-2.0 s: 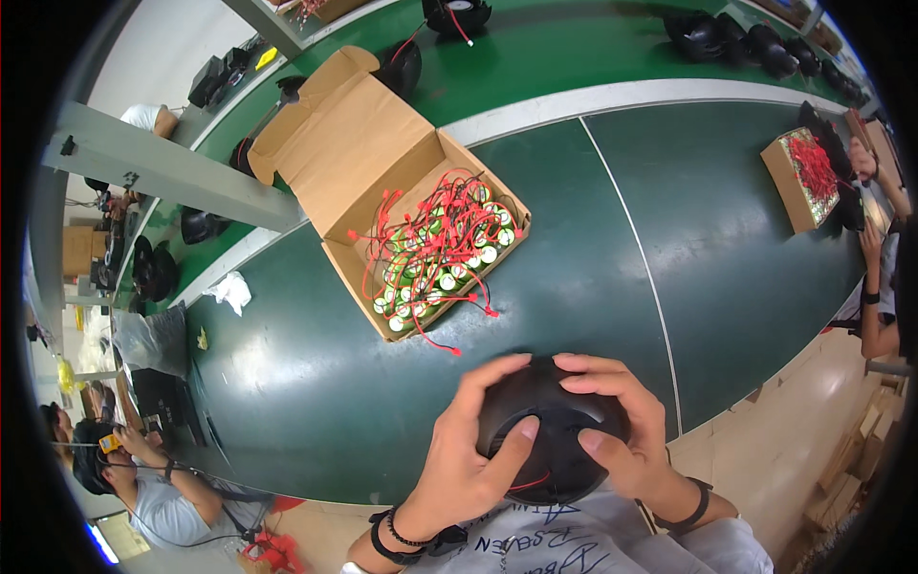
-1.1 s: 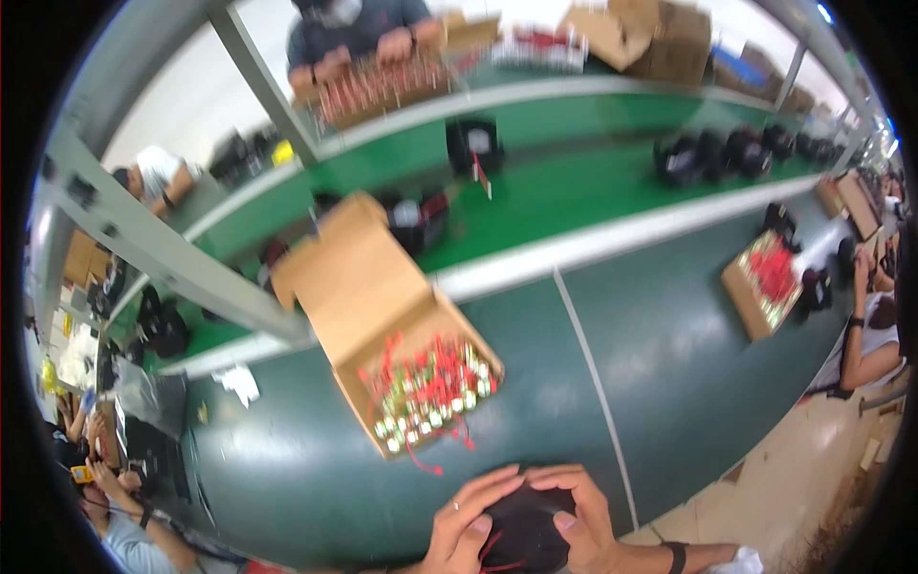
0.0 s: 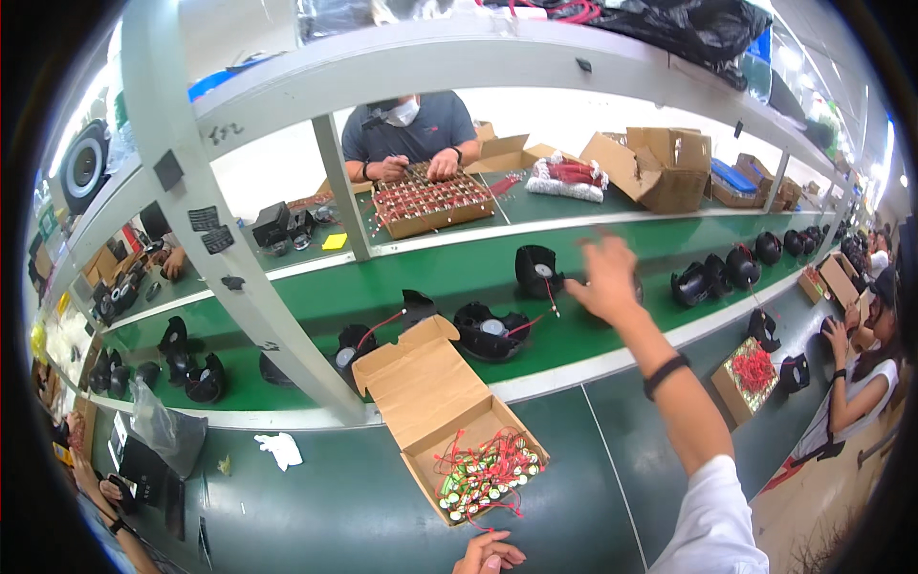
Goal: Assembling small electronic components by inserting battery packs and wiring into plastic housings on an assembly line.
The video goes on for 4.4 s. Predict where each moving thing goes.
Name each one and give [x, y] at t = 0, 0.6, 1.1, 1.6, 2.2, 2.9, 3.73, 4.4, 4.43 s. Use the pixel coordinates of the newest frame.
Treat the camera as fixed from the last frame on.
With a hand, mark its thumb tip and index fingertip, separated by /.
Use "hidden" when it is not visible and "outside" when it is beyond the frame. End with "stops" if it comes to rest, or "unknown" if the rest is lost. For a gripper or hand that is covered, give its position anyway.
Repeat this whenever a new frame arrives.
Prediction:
round black assembled speaker housing: [614, 291] [655, 320] stops
black housing with speaker and red wire: [539, 273] [522, 461] [512, 567] [522, 571] [522, 567] [543, 558] [518, 561] [505, 558] [505, 561]
green battery with red lead: hidden hidden hidden [460, 452] [543, 394] [548, 566] [501, 567] [490, 563] [490, 564]
left hand: [493, 556]/[505, 533] [495, 572]/[469, 524] outside/[470, 541] outside/[489, 546] outside/[483, 542] outside/[514, 527] outside/[477, 527] [470, 572]/[462, 567] [473, 572]/[464, 569]
right hand: [564, 289]/[580, 240] [590, 506]/[582, 497] [486, 430]/[481, 422] [462, 465]/[459, 448] [533, 405]/[532, 381] [554, 573]/[558, 555] outside/[513, 535] [521, 572]/[507, 532] [521, 572]/[508, 533]

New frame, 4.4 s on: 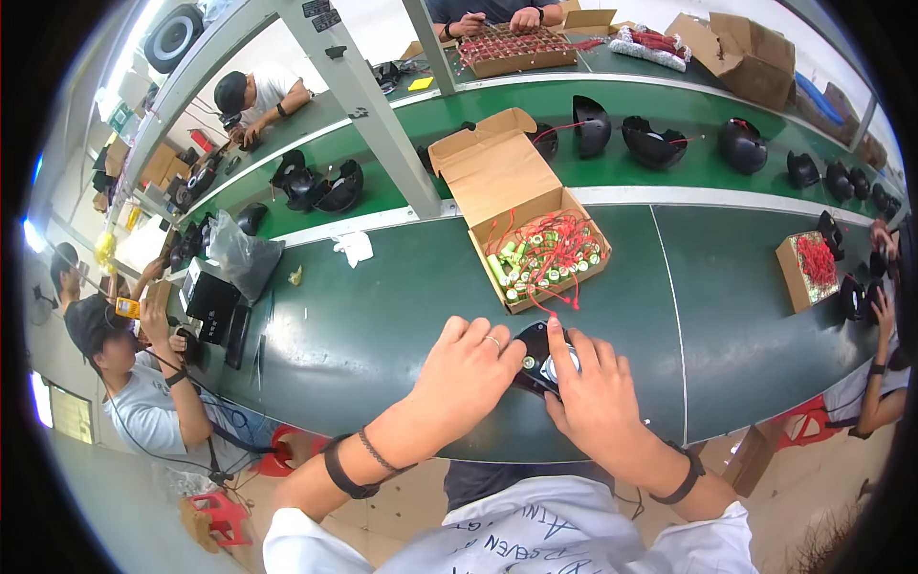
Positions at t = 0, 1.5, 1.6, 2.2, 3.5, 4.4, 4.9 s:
black housing with speaker and red wire: [545, 362] [572, 369] [573, 368] [546, 374] [509, 360] [569, 370] [576, 386]
green battery with red lead: [529, 363] [556, 365] [555, 363] [547, 405] [468, 344] hidden hidden
black curved plastic cover shell: [590, 126] [590, 126] [590, 126] [590, 126] [590, 126] [704, 65] [619, 363]
left hand: [510, 370]/[502, 361] [569, 383]/[557, 313] [569, 383]/[555, 313] [570, 417]/[495, 345] [453, 355]/[493, 335] [578, 352]/[562, 322] [576, 361]/[576, 320]
right hand: [559, 385]/[553, 325] [572, 390]/[597, 324] [577, 390]/[602, 322] [601, 397]/[603, 383] [514, 440]/[508, 429] [706, 84]/[726, 60] [617, 404]/[648, 338]

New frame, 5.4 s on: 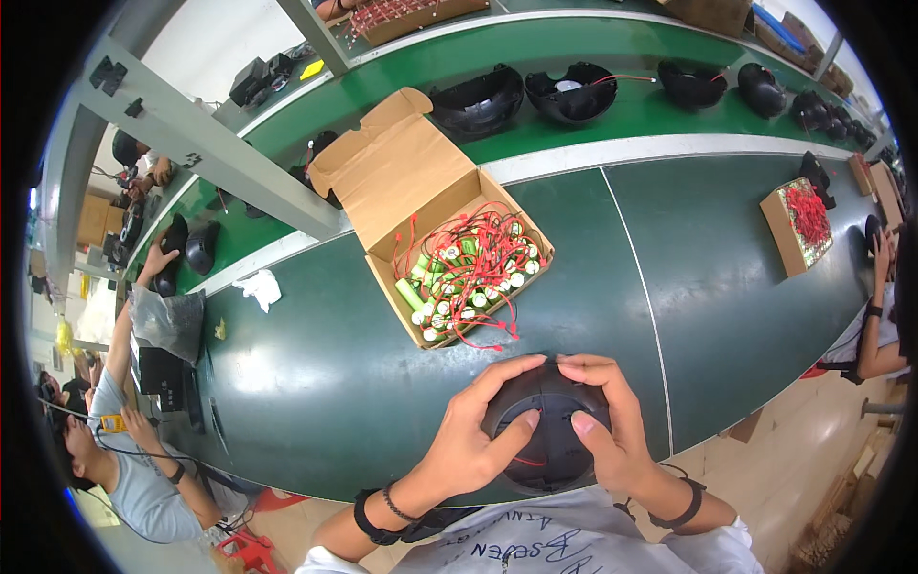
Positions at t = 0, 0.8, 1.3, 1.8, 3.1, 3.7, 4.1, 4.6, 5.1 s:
black housing with speaker and red wire: [534, 426] [516, 292] [530, 261] [549, 409] [696, 32] stops
black curved plastic cover shell: [578, 423] [545, 303] [559, 289] [583, 396] [707, 37] stops
black housing with speaker and red wire: [571, 93] [571, 93] [571, 93] [571, 93] [571, 93] [667, 67] [687, 80] [701, 146] [654, 409]
black housing with speaker and red wire: [691, 83] [691, 83] [691, 83] [691, 83] [691, 83] [691, 83] [739, 89] [742, 144] [720, 189]
left hand: [527, 420]/[538, 362] [529, 411]/[545, 362] [517, 415]/[550, 382] [519, 401]/[551, 370] [547, 435]/[548, 391] [557, 414]/[558, 385] [548, 403]/[559, 386] [550, 395]/[557, 378] [637, 326]/[554, 250]
right hand: [575, 413]/[565, 374] [602, 405]/[577, 394] [575, 415]/[564, 397] [586, 399]/[580, 367] [676, 64]/[708, 34] [683, 122]/[664, 97] [694, 123]/[682, 96] [712, 160]/[704, 159] [672, 230]/[652, 203]

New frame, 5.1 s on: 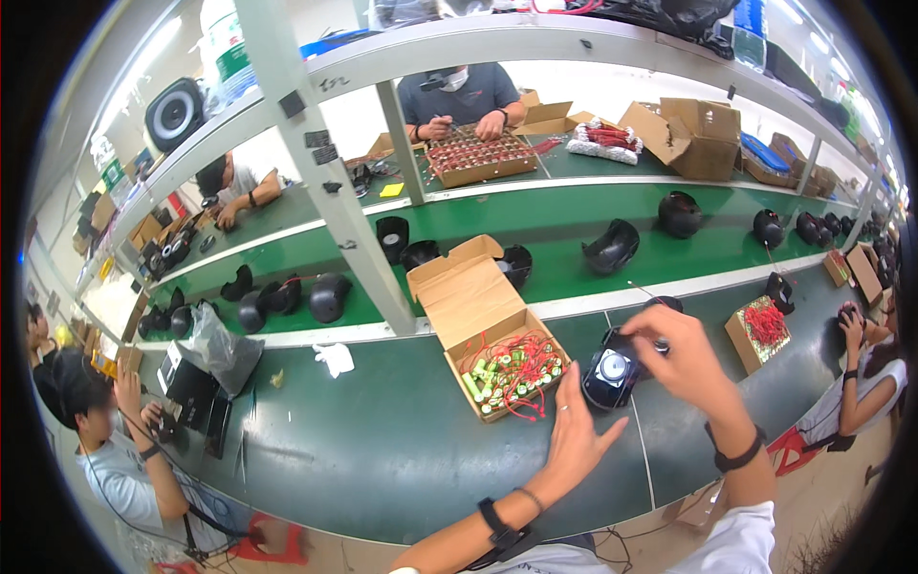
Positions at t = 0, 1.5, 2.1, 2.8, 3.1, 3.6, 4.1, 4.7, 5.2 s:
black housing with speaker and red wire: [614, 370] [626, 407] [631, 404] [628, 226] [608, 235] [637, 244] stops
black housing with speaker and red wire: [661, 319] [666, 330] [666, 330] [666, 330] [666, 330] [666, 364] [572, 444] [535, 473] [532, 478]
left hand: [624, 418]/[571, 365] [618, 432]/[597, 376] [612, 440]/[604, 381] [568, 424]/[561, 388] [554, 431]/[551, 404] [580, 452]/[567, 403] [558, 472]/[537, 411] [541, 503]/[514, 444] [542, 503]/[512, 442]
right hand: [643, 346]/[631, 332] [624, 418]/[625, 405] [612, 447]/[616, 425] [633, 235]/[641, 235] [623, 237]/[631, 233] [677, 369]/[676, 344] [587, 324]/[589, 317] [483, 369]/[477, 362] [486, 336]/[490, 323]

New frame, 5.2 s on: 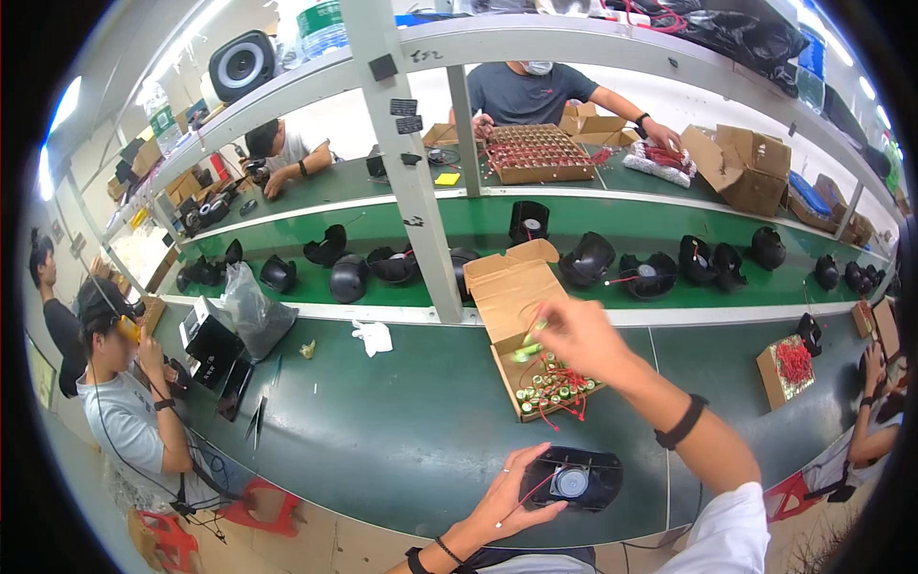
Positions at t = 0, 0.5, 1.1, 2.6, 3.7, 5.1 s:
black housing with speaker and red wire: [571, 479] [567, 480] [560, 468] [568, 470] [682, 340] hidden
green battery with red lead: [532, 346] [600, 287] [586, 461] [553, 498] [652, 333] hidden
black curved plastic cover shell: [587, 260] [587, 260] [587, 260] [587, 260] [638, 268] [710, 228]
black housing with speaker and red wire: [648, 274] [648, 274] [648, 274] [648, 274] [648, 274] [757, 267]
green cylindrical battery: [522, 354] [497, 300] stops
left hand: [564, 508]/[546, 443] [570, 501]/[549, 438] [566, 500]/[541, 435] [568, 504]/[546, 442] [621, 267]/[595, 255] [686, 286]/[688, 264]
right hand: [538, 333]/[543, 321] [596, 282]/[608, 272] [589, 469]/[602, 446] [561, 512]/[561, 503] [680, 357]/[686, 347] [755, 329]/[768, 306]

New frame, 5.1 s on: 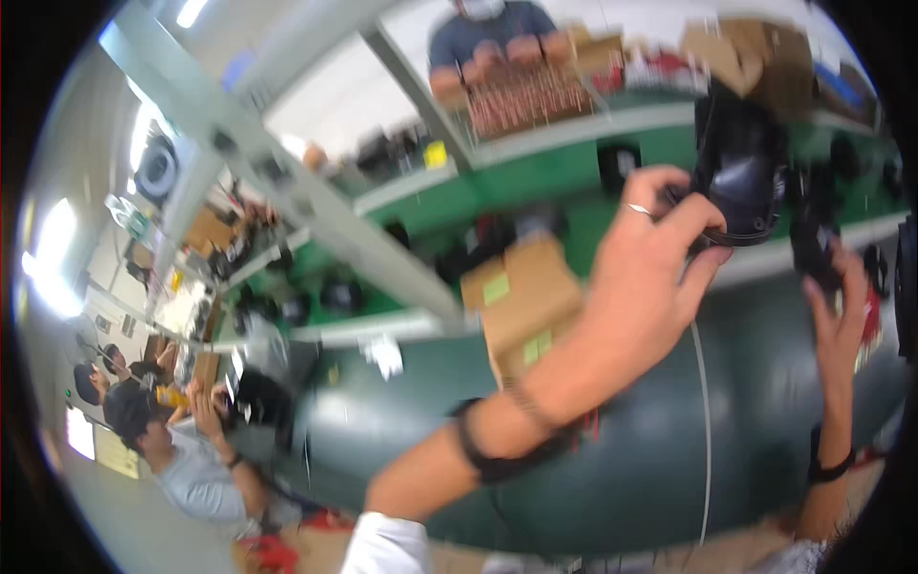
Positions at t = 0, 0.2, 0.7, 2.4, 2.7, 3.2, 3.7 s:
black curved plastic cover shell: [739, 165] [640, 491] hidden [659, 458] stops
black housing with speaker and red wire: [818, 247] [802, 351] [621, 530] [546, 506] [566, 491] [562, 495] [557, 495]
green battery with red lead: hidden hidden hidden [546, 307] [541, 480] [540, 486] [519, 526]
left hand: [716, 257]/[714, 225] [616, 520]/[619, 512] outside/[540, 544] [542, 539]/[505, 479] [557, 528]/[527, 457] [553, 527]/[519, 462] [549, 528]/[520, 462]
right hand: [819, 286]/[833, 253] [795, 397]/[818, 362] [602, 571]/[608, 573] [533, 318]/[550, 289] [583, 468]/[563, 442] [553, 483]/[542, 473] [524, 534]/[519, 511]

